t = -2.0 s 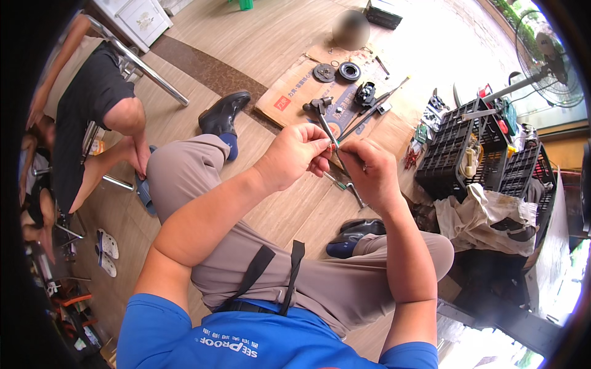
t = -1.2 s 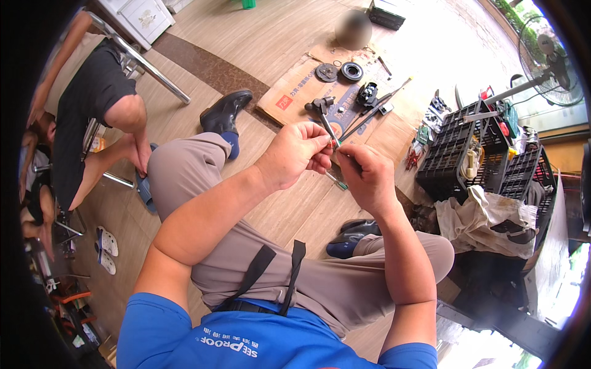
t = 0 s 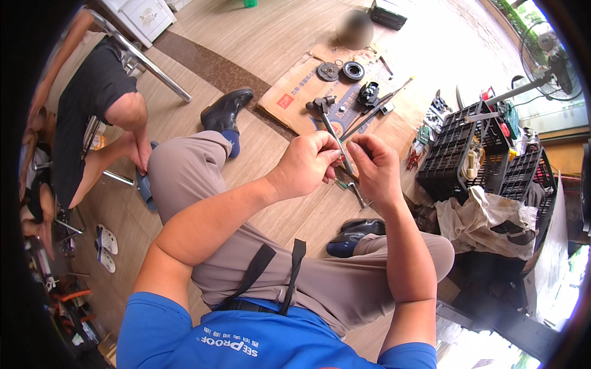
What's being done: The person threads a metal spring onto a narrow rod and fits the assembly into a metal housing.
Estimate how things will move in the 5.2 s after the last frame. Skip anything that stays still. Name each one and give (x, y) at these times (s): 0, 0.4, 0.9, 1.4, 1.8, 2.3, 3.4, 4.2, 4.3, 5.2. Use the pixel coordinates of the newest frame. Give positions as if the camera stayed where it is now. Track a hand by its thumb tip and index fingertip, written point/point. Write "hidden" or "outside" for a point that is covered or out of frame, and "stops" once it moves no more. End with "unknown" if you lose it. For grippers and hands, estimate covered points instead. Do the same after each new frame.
small copper wire coil part: (341, 157) (342, 160) (331, 134) (332, 141) (340, 150) (346, 160) (333, 139) (339, 147) (340, 149) (329, 134)
left hand: (338, 152)/(338, 157) (338, 154)/(338, 160) (326, 128)/(329, 133) (327, 130)/(330, 136) (335, 144)/(336, 150) (341, 154)/(341, 159) (327, 128)/(330, 133) (335, 142)/(336, 149) (336, 145)/(336, 151) (325, 127)/(327, 133)
right hand: (349, 145)/(350, 145) (350, 144)/(351, 143) (341, 153)/(340, 152) (341, 162)/(338, 152) (350, 151)/(351, 150) (356, 138)/(357, 139) (337, 146)/(335, 135) (346, 145)/(347, 144) (347, 144)/(348, 143) (337, 155)/(335, 149)

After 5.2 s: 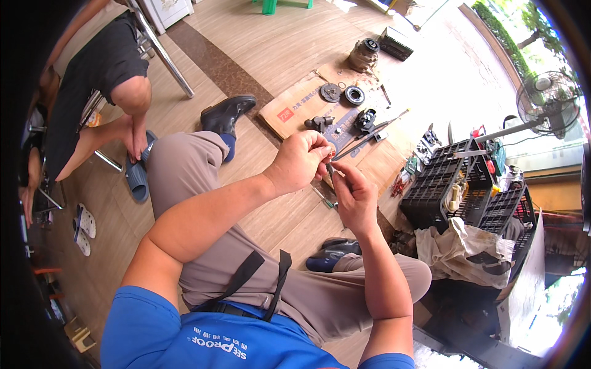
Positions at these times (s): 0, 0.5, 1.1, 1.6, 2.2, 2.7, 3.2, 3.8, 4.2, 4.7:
small copper wire coil part: (331, 155) (339, 169) (338, 163) (326, 148) (336, 162) (341, 171) (337, 162) (336, 165) (342, 180) (334, 155)
left hand: (328, 148)/(329, 154) (336, 164)/(335, 169) (334, 157)/(334, 163) (325, 140)/(326, 146) (332, 151)/(333, 159) (336, 165)/(335, 170) (334, 153)/(334, 160) (333, 157)/(333, 163) (339, 175)/(339, 179) (331, 148)/(331, 155)
right hand: (336, 175)/(334, 169) (349, 167)/(350, 167) (345, 163)/(340, 165) (353, 178)/(351, 172) (337, 169)/(335, 165) (348, 167)/(348, 166) (345, 167)/(341, 168) (346, 170)/(346, 168) (356, 162)/(355, 161) (345, 170)/(339, 174)

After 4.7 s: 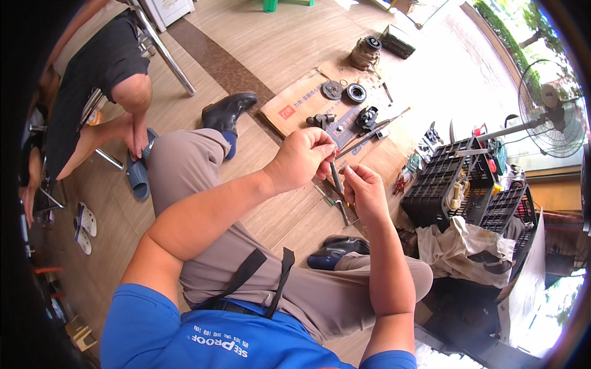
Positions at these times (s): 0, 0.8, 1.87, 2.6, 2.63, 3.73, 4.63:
small copper wire coil part: (335, 152) (334, 159) (341, 172) (332, 158) (332, 158) (332, 150) (333, 161)
left hand: (333, 145)/(333, 153) (332, 148)/(333, 156) (338, 168)/(338, 173) (331, 148)/(332, 154) (332, 149)/(332, 155) (329, 142)/(330, 148) (332, 149)/(333, 155)

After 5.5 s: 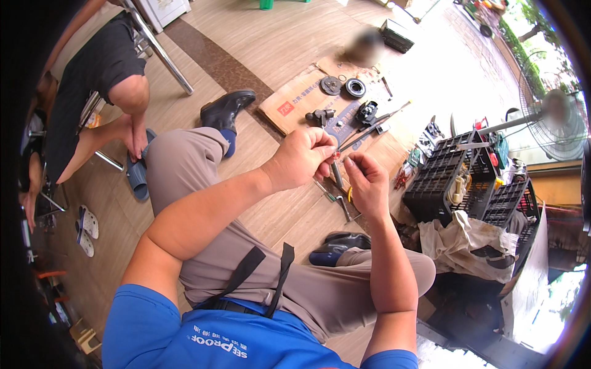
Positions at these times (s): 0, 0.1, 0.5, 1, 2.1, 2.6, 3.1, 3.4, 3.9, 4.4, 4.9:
small copper wire coil part: (336, 155) (333, 151) (333, 158) (342, 173) (335, 156) (338, 161) (342, 166) (334, 150) (335, 161) (341, 169) (330, 145)
left hand: (333, 148)/(333, 154) (331, 143)/(332, 150) (333, 148)/(333, 154) (338, 166)/(337, 171) (332, 146)/(333, 154) (335, 155)/(335, 161) (338, 160)/(338, 165) (331, 142)/(332, 149) (334, 154)/(334, 159) (337, 162)/(337, 167) (327, 138)/(328, 145)
right hand: (346, 160)/(345, 161) (343, 165)/(341, 163) (341, 172)/(339, 165) (355, 156)/(354, 157) (339, 164)/(335, 163) (345, 162)/(344, 163) (347, 157)/(345, 159) (342, 166)/(340, 165) (346, 167)/(346, 165) (354, 157)/(351, 159) (349, 166)/(345, 167)

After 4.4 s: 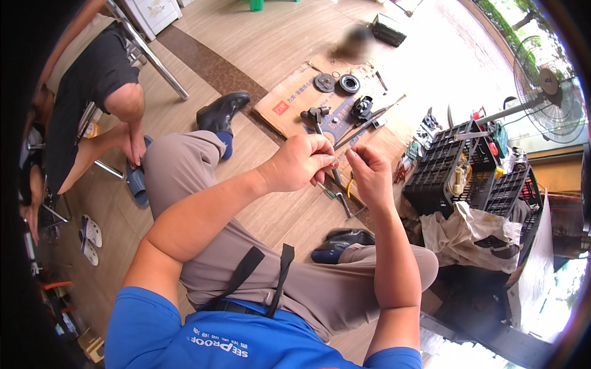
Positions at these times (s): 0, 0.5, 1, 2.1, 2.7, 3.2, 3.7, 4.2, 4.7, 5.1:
small copper wire coil part: (335, 164) (323, 140) (326, 150) (328, 147) (333, 159) (329, 151) (328, 151) (328, 155) (333, 163) (334, 162)
left hand: (331, 157)/(331, 162) (319, 134)/(321, 141) (324, 141)/(325, 148) (326, 141)/(326, 147) (329, 154)/(329, 159) (326, 144)/(326, 151) (326, 144)/(327, 149) (326, 148)/(327, 152) (328, 159)/(327, 163) (329, 158)/(329, 162)
right hand: (349, 151)/(346, 153) (344, 161)/(340, 162) (329, 157)/(325, 155) (338, 159)/(337, 159) (341, 159)/(342, 157) (342, 157)/(338, 161) (334, 159)/(330, 147) (331, 163)/(331, 163) (338, 163)/(338, 162) (340, 159)/(337, 165)

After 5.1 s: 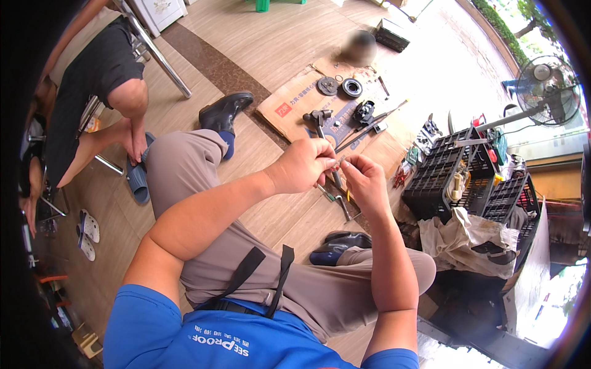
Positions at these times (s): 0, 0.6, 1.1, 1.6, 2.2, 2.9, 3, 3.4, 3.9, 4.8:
right hand: (343, 163)/(340, 168) (337, 172)/(335, 169) (347, 160)/(345, 162) (346, 160)/(345, 162) (346, 158)/(344, 161) (352, 172)/(346, 163) (346, 166)/(338, 154) (340, 163)/(333, 157) (336, 167)/(334, 168) (335, 166)/(334, 168)

